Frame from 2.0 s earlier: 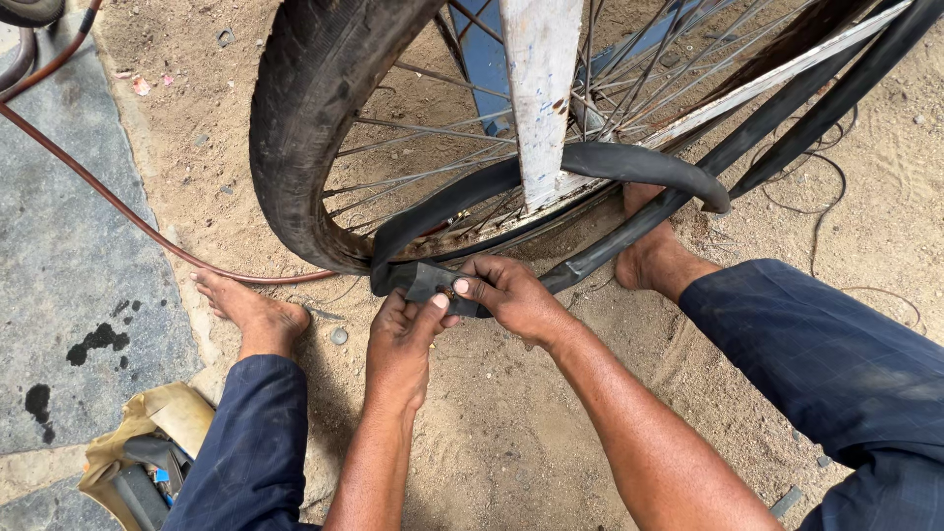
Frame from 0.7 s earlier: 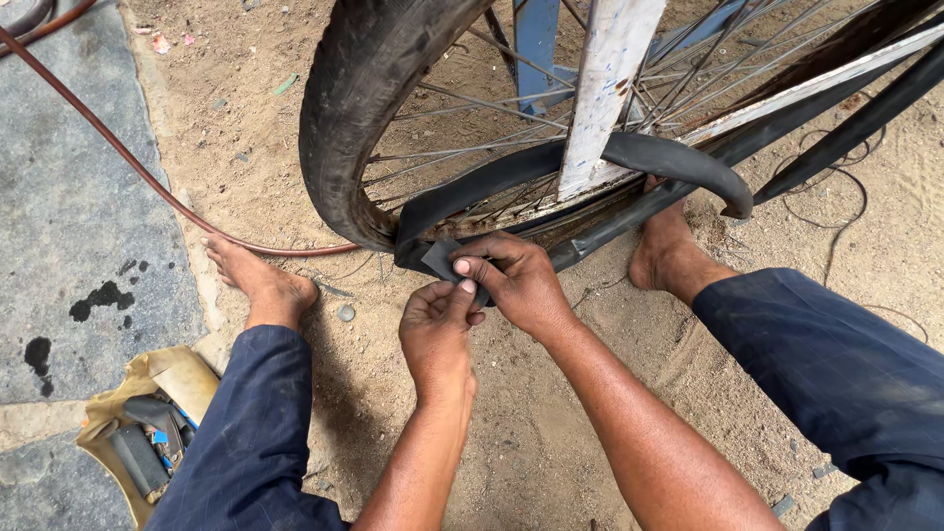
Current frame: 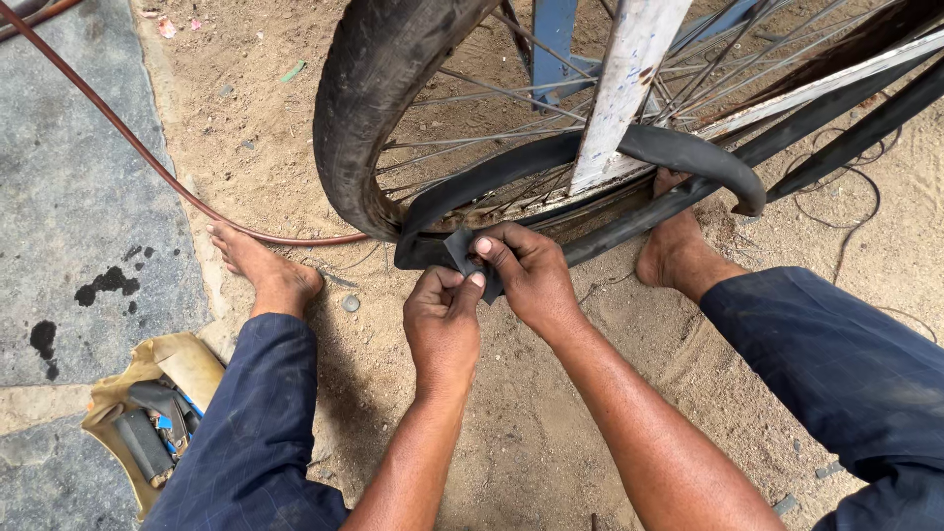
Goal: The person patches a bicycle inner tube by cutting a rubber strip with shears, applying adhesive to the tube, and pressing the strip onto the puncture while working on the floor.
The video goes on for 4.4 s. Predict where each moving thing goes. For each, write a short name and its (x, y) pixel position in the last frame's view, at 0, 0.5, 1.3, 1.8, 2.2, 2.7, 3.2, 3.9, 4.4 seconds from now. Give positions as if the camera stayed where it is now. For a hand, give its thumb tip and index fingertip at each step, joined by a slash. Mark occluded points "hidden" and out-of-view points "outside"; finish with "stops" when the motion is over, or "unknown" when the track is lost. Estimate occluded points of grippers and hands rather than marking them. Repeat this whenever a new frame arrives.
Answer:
black rubber inner tube: (504, 165) (505, 169) (503, 168) (502, 167) (505, 180) (495, 177) (489, 182) (496, 178) (500, 166)
square rubber patch: (470, 260) (468, 264) (462, 271) (458, 276) (462, 297) (462, 291) (465, 306) (469, 270) (488, 259)
left hand: (477, 275)/(470, 288) (459, 270)/(448, 279) (454, 270)/(447, 274) (445, 266)/(437, 283) (430, 272)/(430, 275) (394, 261)/(405, 252) (386, 262)/(406, 257) (393, 255)/(399, 246) (404, 249)/(405, 261)
right hand: (476, 243)/(473, 246) (475, 258)/(474, 254) (479, 259)/(477, 261) (470, 289)/(467, 278) (472, 327)/(461, 264) (486, 302)/(472, 281) (478, 303)/(477, 300) (546, 267)/(549, 283) (529, 270)/(527, 250)

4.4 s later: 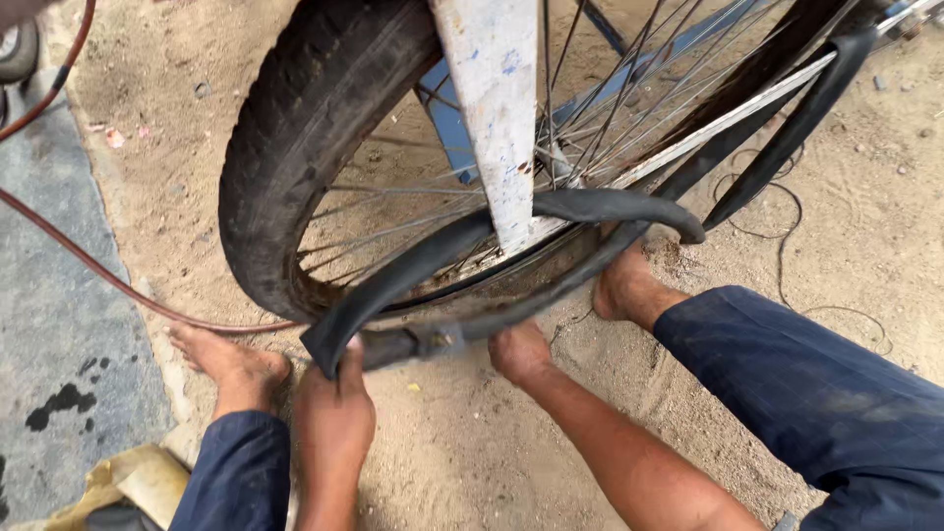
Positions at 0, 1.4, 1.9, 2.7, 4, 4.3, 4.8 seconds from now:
black rubber inner tube: (435, 251) (389, 214) (350, 190) (390, 250) (371, 169) (388, 164) (424, 193)
square rubber patch: (438, 341) (375, 293) (331, 273) (356, 345) (236, 400) (232, 415) (266, 394)
left hand: (351, 348)/(356, 357) (195, 335)/(184, 350) (215, 335)/(199, 344) (174, 351)/(121, 326) (13, 379)/(83, 373) outside/(66, 371) (202, 360)/(196, 341)
right hand: (490, 333)/(486, 312) (422, 347)/(423, 332) (461, 343)/(452, 323) (539, 301)/(558, 288) (837, 49)/outside (775, 76)/outside (885, 49)/(871, 49)

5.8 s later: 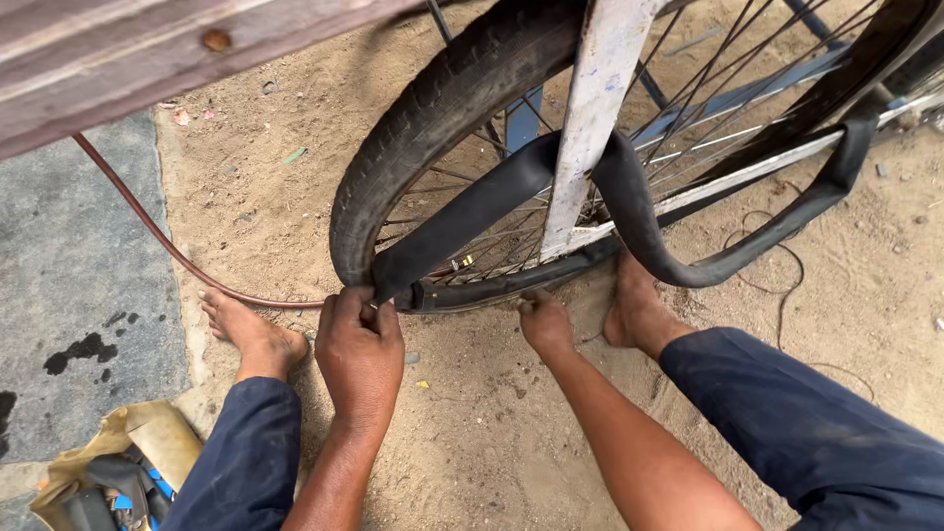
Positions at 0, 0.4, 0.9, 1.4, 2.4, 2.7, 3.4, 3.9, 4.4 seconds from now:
black rubber inner tube: (501, 189) (488, 209) (476, 203) (464, 186) (468, 248) (474, 250) (470, 249) (475, 256) (480, 252)
left hand: (387, 307)/(372, 297) (381, 315)/(372, 314) (386, 310)/(372, 306) (396, 337)/(415, 302) (382, 342)/(392, 314) (384, 339)/(390, 311) (385, 341)/(387, 309) (389, 345)/(388, 312) (388, 347)/(394, 313)
right hand: (525, 302)/(526, 292) (461, 314)/(462, 286) (444, 308)/(441, 288) (433, 308)/(432, 296) (426, 329)/(418, 303) (433, 330)/(422, 301) (444, 330)/(425, 304) (448, 331)/(436, 306) (475, 323)/(466, 301)

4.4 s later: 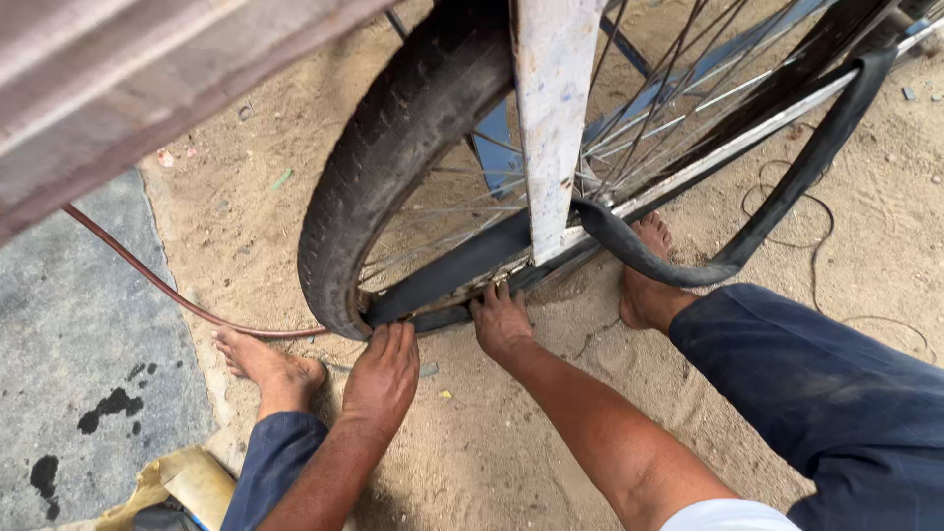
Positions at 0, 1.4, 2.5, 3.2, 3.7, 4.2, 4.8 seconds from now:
black rubber inner tube: (479, 254) (480, 254) (474, 252) (465, 262) (463, 264) (470, 259) (502, 243)
spoked cart wheel with black tire: (566, 168) (566, 168) (566, 168) (566, 168) (566, 168) (566, 168) (591, 169)
left hand: (397, 368)/(398, 333) (395, 371)/(396, 329) (403, 327)/(375, 327) (392, 318)/(373, 314) (390, 323)/(372, 318) (399, 330)/(374, 314) (232, 329)/(229, 340)
right hand: (486, 326)/(475, 304) (413, 323)/(410, 311) (416, 327)/(411, 309) (424, 332)/(418, 315) (424, 333)/(414, 313) (439, 344)/(435, 312) (421, 339)/(426, 317)

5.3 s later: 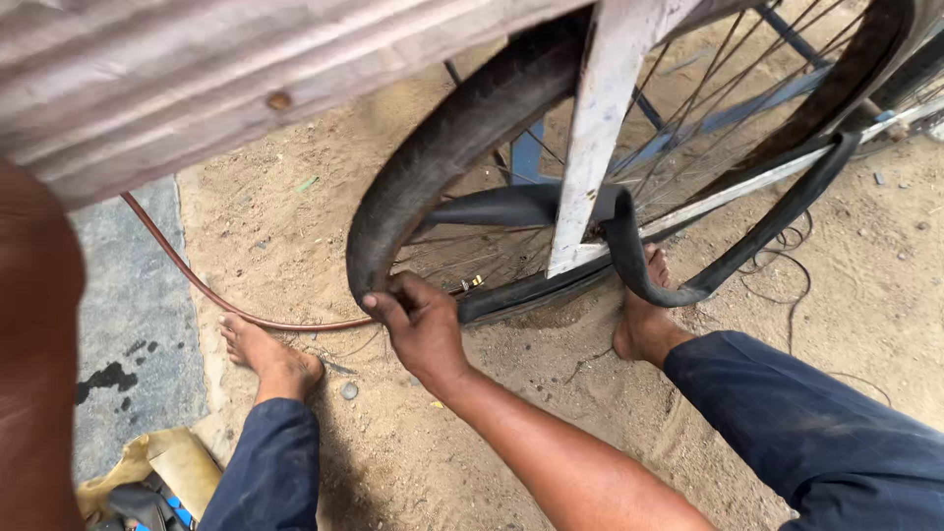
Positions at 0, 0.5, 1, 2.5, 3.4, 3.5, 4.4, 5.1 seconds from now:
black rubber inner tube: (524, 205) (596, 211) (621, 177) (530, 208) (540, 212) (537, 216) (537, 218) (527, 204)
spoked cart wheel with black tire: (605, 184) (582, 186) (582, 186) (589, 193) (606, 191) (600, 196) (587, 207) (535, 208)
left hand: (223, 314)/(221, 325) (511, 366)/(524, 345) (453, 349)/(482, 316) (424, 337)/(445, 308) (375, 317)/(357, 300) (322, 268)/(334, 264) (350, 200)/(388, 224) outside
right hand: (367, 297)/(373, 301) (612, 296)/(655, 262) (626, 261)/(634, 283) (483, 313)/(479, 303) (430, 337)/(414, 310) (422, 333)/(407, 301) (410, 255)/(408, 259) (398, 300)/(372, 276)

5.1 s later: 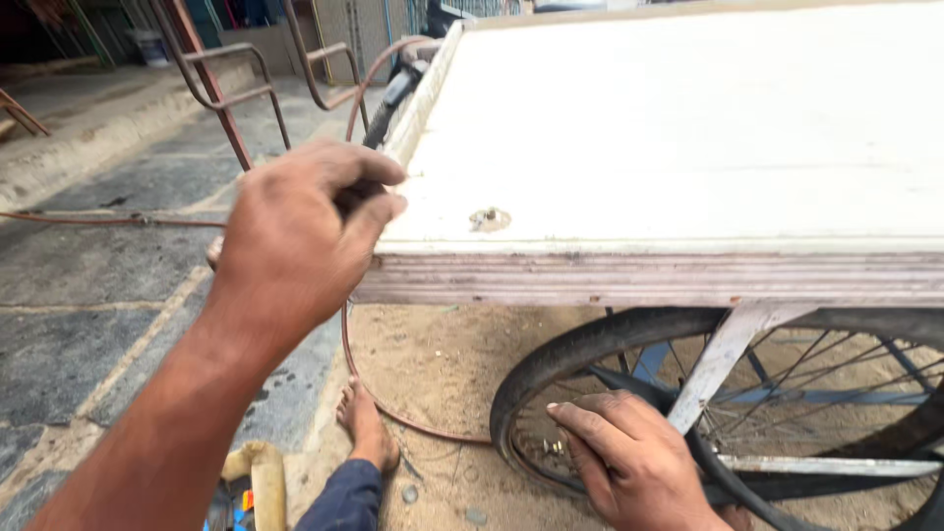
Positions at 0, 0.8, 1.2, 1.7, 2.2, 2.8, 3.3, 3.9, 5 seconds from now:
spoked cart wheel with black tire: (715, 413) (715, 413) (715, 413) (715, 413) (728, 433) stops
small metal valve pin: (490, 217) (492, 222) (511, 222) (509, 210) stops
left hand: (395, 229)/(392, 211) (411, 251)/(405, 236) (414, 248)/(408, 235) (316, 247)/(306, 263) (503, 360)/(523, 388) (519, 365)/(527, 386) (516, 356)/(525, 381) (517, 356)/(527, 384) (512, 350)/(520, 389)
right hand: (566, 432)/(559, 407) (499, 224)/(481, 219) (507, 216)/(505, 212) (608, 435)/(602, 412) (544, 415)/(541, 414) (548, 406)/(536, 414) (557, 421)/(545, 409) (552, 430)/(539, 397) (540, 429)/(525, 410)

